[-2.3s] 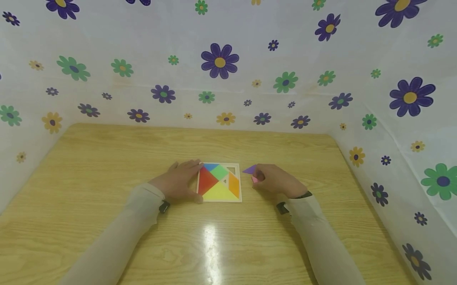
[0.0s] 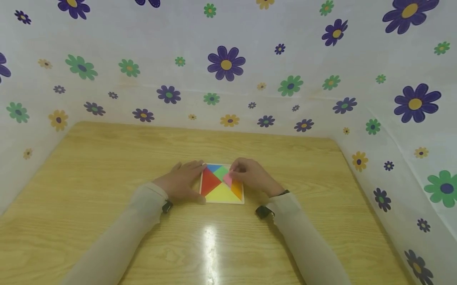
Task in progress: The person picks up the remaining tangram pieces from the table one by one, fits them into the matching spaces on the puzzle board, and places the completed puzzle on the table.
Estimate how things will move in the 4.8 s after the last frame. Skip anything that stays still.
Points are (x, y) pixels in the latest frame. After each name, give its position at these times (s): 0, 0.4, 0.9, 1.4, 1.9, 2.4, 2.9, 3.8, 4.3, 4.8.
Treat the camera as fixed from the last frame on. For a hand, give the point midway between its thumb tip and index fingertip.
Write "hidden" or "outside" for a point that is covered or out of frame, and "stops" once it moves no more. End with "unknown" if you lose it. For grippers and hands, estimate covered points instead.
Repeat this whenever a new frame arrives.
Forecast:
right hand: (232, 173) (230, 176) (230, 178) (235, 171) (265, 157) (260, 167) (258, 169) stops

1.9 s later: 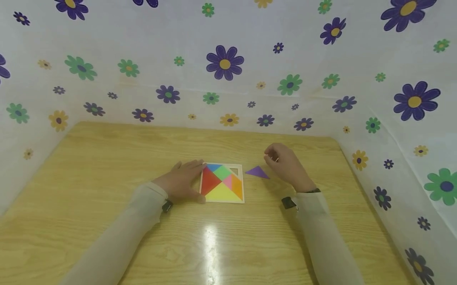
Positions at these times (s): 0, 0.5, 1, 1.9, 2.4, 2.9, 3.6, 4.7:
purple triangle piece: (257, 172) (257, 172) (255, 171) (254, 170) (255, 171) (255, 170) (252, 168) (233, 169)
right hand: (264, 157) (260, 167) (257, 169) (260, 170) (261, 171) (260, 171) (258, 166) (239, 163)

